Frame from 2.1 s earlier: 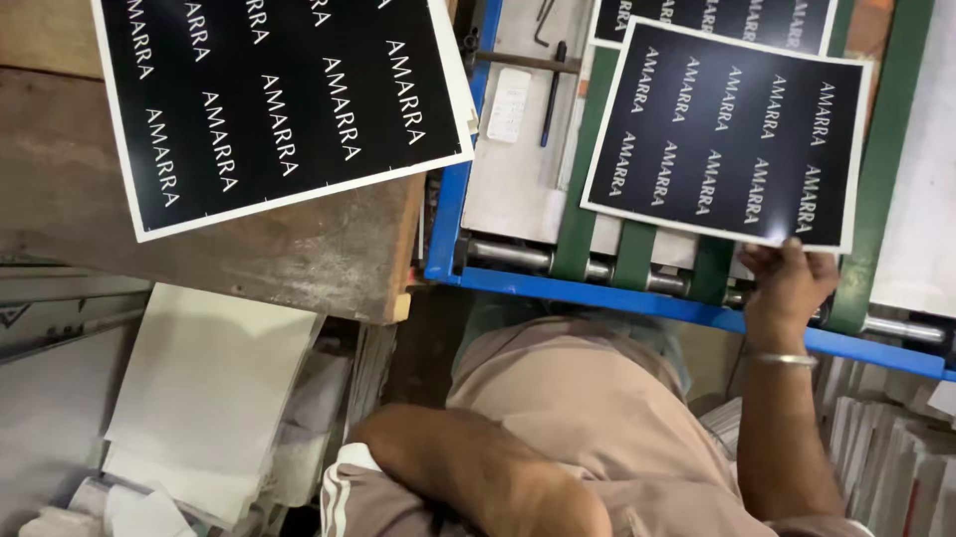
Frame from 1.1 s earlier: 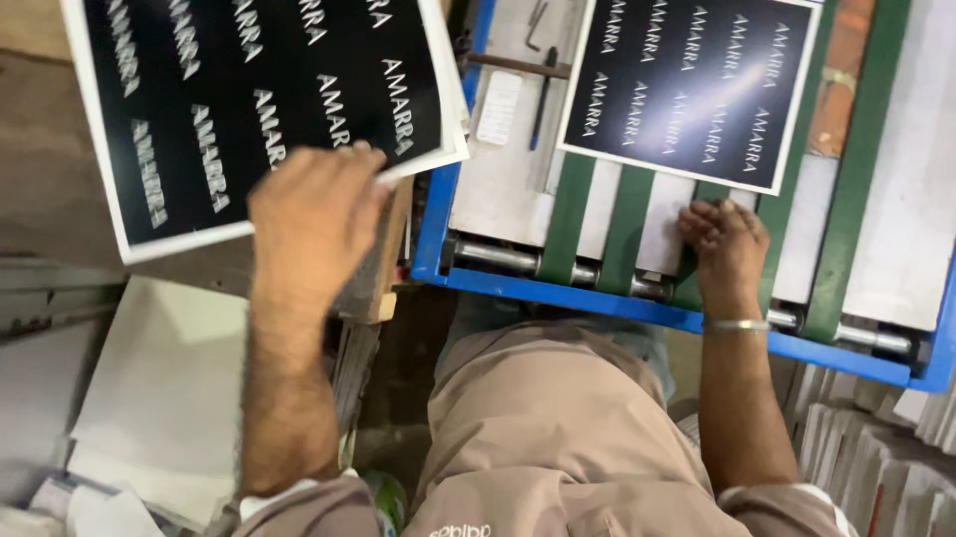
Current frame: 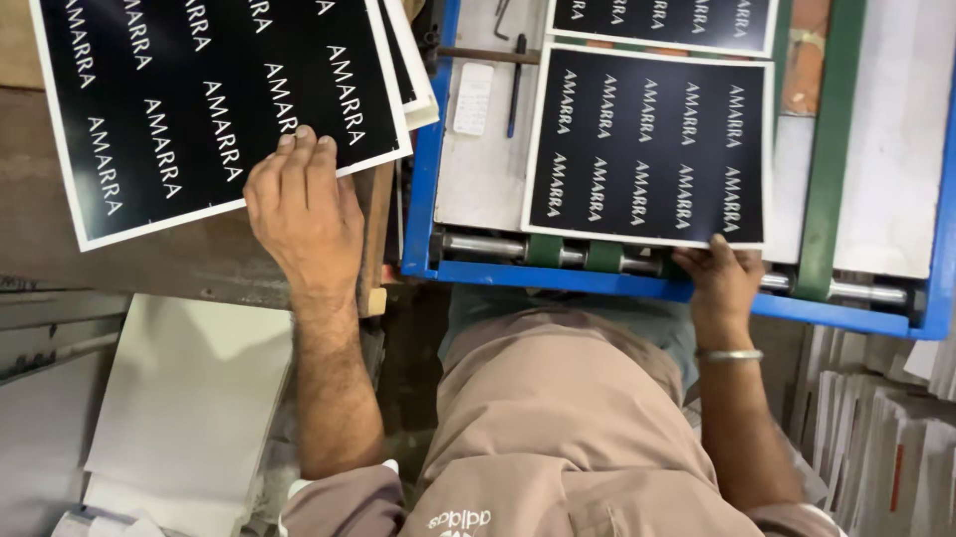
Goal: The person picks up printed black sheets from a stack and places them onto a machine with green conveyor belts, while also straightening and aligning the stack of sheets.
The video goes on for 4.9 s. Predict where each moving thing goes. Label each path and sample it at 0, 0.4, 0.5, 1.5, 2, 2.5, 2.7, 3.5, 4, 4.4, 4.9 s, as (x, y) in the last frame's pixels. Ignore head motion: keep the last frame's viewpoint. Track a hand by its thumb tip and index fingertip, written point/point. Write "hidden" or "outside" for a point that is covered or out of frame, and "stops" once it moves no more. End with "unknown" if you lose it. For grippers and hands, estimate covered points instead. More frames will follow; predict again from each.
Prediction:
black AMARRA printed sheet: (650, 146) (655, 121) (656, 116) (677, 22) (677, 22) (677, 22) hidden hidden hidden hidden hidden
black AMARRA printed sheet: (212, 82) (217, 87) (219, 88) (516, 137) (655, 188) (662, 113) (663, 95) outside outside outside hidden
black AMARRA printed sheet: hidden hidden hidden (217, 96) (242, 70) (258, 60) (266, 51) (459, 55) (671, 121) (652, 121) (664, 71)
black AMARRA printed sheet: hidden hidden hidden hidden hidden hidden hidden (186, 63) (230, 44) (248, 63) (254, 65)
left hand: (333, 166)/(328, 141) (340, 180)/(327, 146) (339, 182)/(326, 148) (528, 269)/(508, 217) (385, 144)/(373, 115) (386, 142)/(381, 129) (388, 145)/(382, 129) (575, 222)/(569, 177) (372, 131)/(353, 103) (382, 155)/(373, 123) (378, 156)/(374, 122)
right hand: (717, 239)/(716, 236) (711, 207)/(697, 206) (715, 208)/(697, 207) (652, 226)/(643, 223) (712, 276)/(708, 276) (713, 202)/(703, 205) (712, 184)/(697, 186) (589, 186)/(570, 191) (744, 222)/(745, 226) (725, 221)/(720, 221) (723, 169)/(710, 172)

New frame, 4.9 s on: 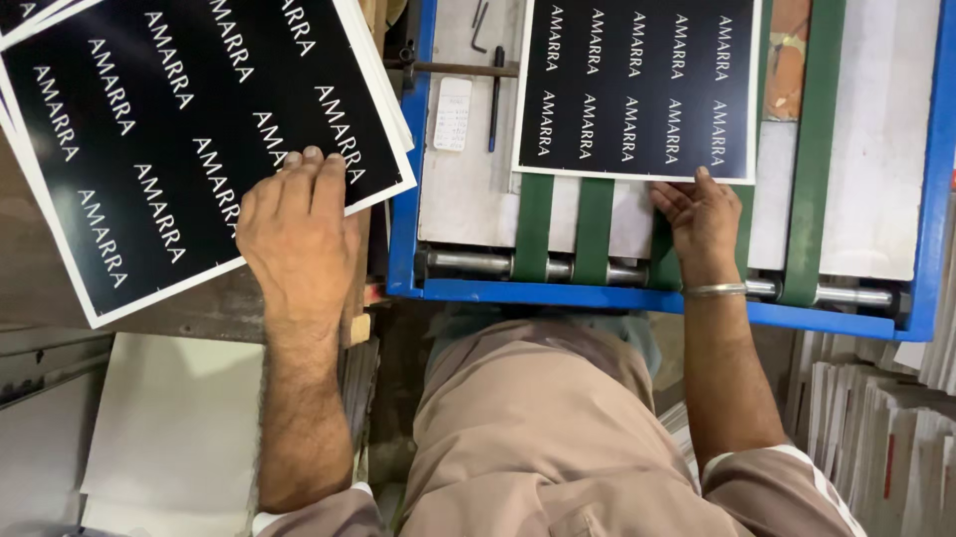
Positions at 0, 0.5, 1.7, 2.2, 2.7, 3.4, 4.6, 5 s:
black AMARRA printed sheet: (636, 85) (638, 29) (638, 29) hidden hidden hidden hidden hidden
black AMARRA printed sheet: (194, 127) (200, 125) (630, 130) (631, 70) (611, 67) (611, 67) hidden hidden
black AMARRA printed sheet: hidden hidden (189, 124) (165, 140) (210, 225) (651, 157) (634, 69) (634, 69)
black AMARRA printed sheet: hidden hidden hidden hidden (122, 157) (187, 124) (177, 126) (405, 150)
left hand: (344, 191)/(336, 158) (337, 189)/(327, 137) (333, 181)/(318, 134) (346, 191)/(319, 143) (517, 223)/(521, 162) (347, 129)/(302, 89) (318, 188)/(299, 131) (528, 258)/(504, 187)
right hand: (707, 170)/(694, 172) (627, 205)/(610, 190) (717, 219)/(713, 222) (720, 166)/(705, 168) (573, 237)/(549, 215) (757, 238)/(758, 233) (659, 200)/(644, 188) (595, 205)/(581, 195)

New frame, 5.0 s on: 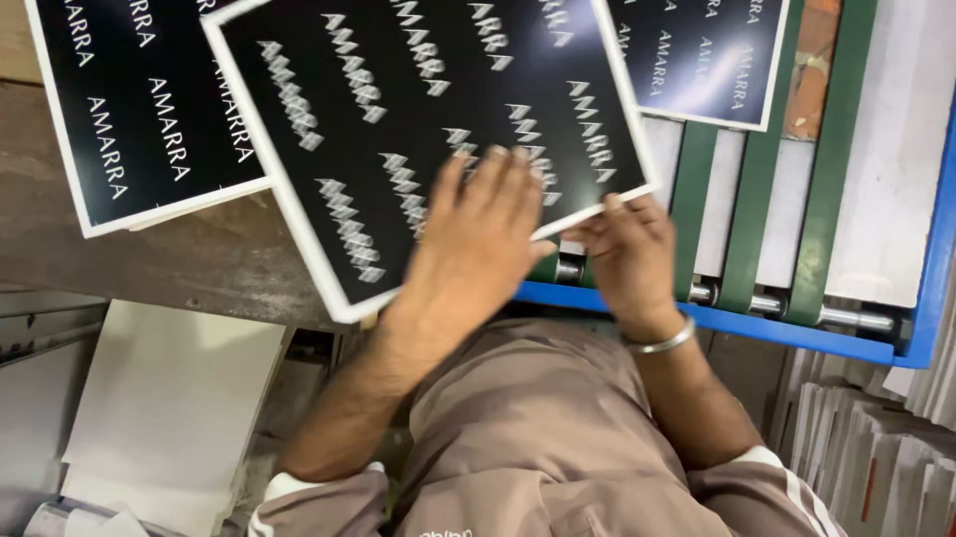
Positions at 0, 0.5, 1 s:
black AMARRA printed sheet: (433, 127) (657, 171) (647, 187)
left hand: (544, 243)/(527, 171) (618, 309)/(630, 253) (641, 282)/(641, 275)
right hand: (609, 200)/(596, 190) (736, 271)/(735, 263) (737, 281)/(726, 263)

